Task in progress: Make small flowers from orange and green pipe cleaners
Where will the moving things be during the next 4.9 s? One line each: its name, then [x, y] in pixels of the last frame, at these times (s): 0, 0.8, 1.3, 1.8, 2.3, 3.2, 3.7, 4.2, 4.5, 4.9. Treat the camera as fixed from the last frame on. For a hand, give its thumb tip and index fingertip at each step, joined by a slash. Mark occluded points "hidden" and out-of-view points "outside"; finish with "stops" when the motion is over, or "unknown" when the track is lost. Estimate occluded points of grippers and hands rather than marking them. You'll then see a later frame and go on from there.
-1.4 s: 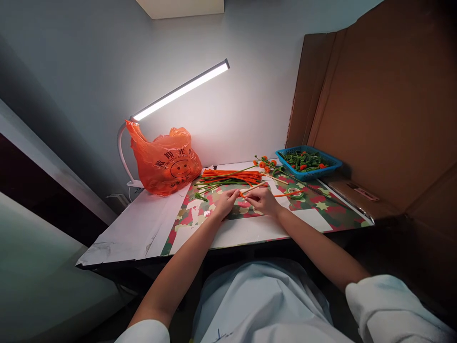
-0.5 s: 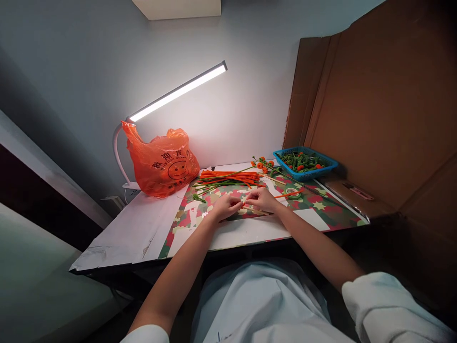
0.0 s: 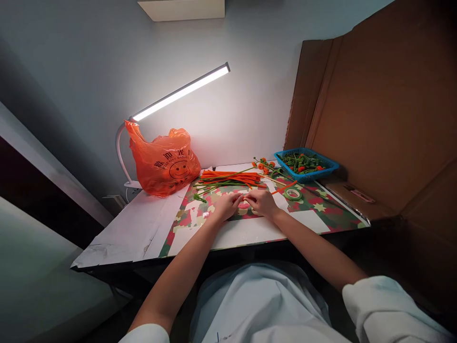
orange pipe cleaner: [264, 195] [270, 203] [273, 204] [267, 203] [270, 197] [265, 197] [264, 193] [257, 196] [257, 196] [251, 196]
thin wooden stick: [250, 194] [252, 188] [253, 191] [253, 193] [253, 190] [255, 200] [250, 195] [249, 182] [253, 200] [246, 193]
left hand: [241, 196]/[241, 203] [239, 190]/[240, 199] [241, 192]/[238, 202] [244, 196]/[239, 205] [243, 194]/[235, 204] [245, 200]/[237, 208] [241, 200]/[236, 205] [238, 189]/[237, 199] [243, 198]/[237, 208] [238, 193]/[232, 203]
right hand: [245, 198]/[246, 201] [242, 196]/[245, 199] [241, 199]/[242, 199] [242, 199]/[243, 201] [241, 199]/[241, 200] [246, 195]/[249, 198] [245, 196]/[247, 199] [243, 195]/[243, 199] [246, 195]/[256, 199] [246, 196]/[254, 203]

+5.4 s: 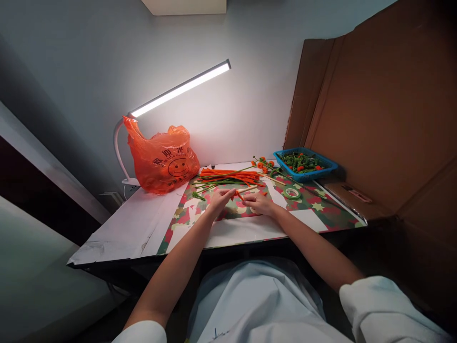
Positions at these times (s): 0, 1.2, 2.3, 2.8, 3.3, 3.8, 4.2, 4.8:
orange pipe cleaner: [243, 197] [240, 194] [239, 192] [243, 199] [238, 190] [244, 199] [237, 189] [243, 198]
thin wooden stick: [247, 190] [245, 186] [245, 190] [248, 200] [244, 185] [249, 200] [242, 184] [249, 199]
left hand: [236, 188]/[233, 200] [235, 188]/[230, 200] [234, 187]/[228, 199] [239, 197]/[226, 204] [233, 186]/[226, 199] [238, 195]/[226, 203] [232, 186]/[224, 198] [238, 194]/[226, 203]
right hand: [240, 202]/[249, 206] [242, 196]/[248, 203] [242, 195]/[244, 202] [245, 195]/[248, 199] [241, 194]/[242, 200] [247, 191]/[252, 197] [241, 197]/[246, 203] [248, 187]/[254, 193]

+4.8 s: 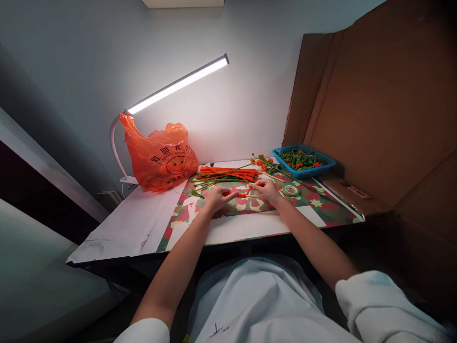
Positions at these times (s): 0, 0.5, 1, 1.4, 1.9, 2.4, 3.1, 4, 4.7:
orange pipe cleaner: [243, 195] [235, 187] [240, 193] stops
thin wooden stick: [248, 196] [242, 183] [247, 192] [245, 192] [244, 191] [246, 192] [247, 191] [247, 189] [249, 187]
left hand: [238, 192]/[226, 200] [232, 184]/[224, 196] [235, 190]/[221, 198] [235, 190]/[224, 200] [232, 189]/[222, 200] [235, 190]/[223, 200] [235, 189]/[224, 200] [234, 188]/[224, 198] [238, 188]/[226, 199]
right hand: [247, 185]/[253, 191] [242, 190]/[242, 191] [244, 190]/[249, 193] [242, 193]/[246, 196] [243, 192]/[243, 195] [247, 194]/[246, 196] [243, 194]/[250, 194] [244, 191]/[246, 183] [245, 188]/[250, 187]

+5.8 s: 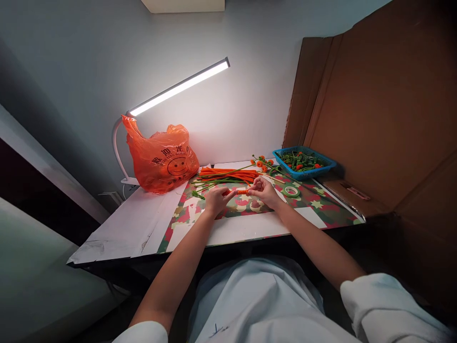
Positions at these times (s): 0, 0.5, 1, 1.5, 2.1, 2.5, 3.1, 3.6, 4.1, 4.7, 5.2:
left hand: [235, 189]/[226, 199] [236, 191]/[226, 201] [236, 193]/[229, 199] [224, 188]/[225, 186] [231, 193]/[230, 192] [233, 193]/[232, 193] [239, 197]/[238, 196] [239, 198]/[238, 200] [239, 201]/[239, 199] [241, 200]/[242, 202] [241, 200]/[237, 205]
right hand: [248, 192]/[255, 186] [247, 194]/[249, 198] [247, 194]/[251, 198] [254, 187]/[259, 192] [251, 192]/[253, 197] [252, 192]/[252, 197] [240, 198]/[242, 200] [244, 198]/[245, 202] stops

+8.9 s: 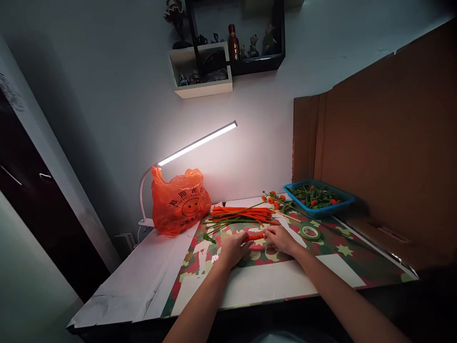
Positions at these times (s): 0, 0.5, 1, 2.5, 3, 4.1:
left hand: [252, 241]/[248, 243] [241, 230]/[242, 231] [245, 235]/[246, 236] [250, 249]/[248, 245] [250, 247]/[253, 227] [253, 243]/[253, 243]
right hand: [262, 231]/[267, 240] [266, 225]/[270, 237] [262, 231]/[265, 238] [259, 243]/[259, 250] [258, 246]/[255, 249] [260, 242]/[261, 246]

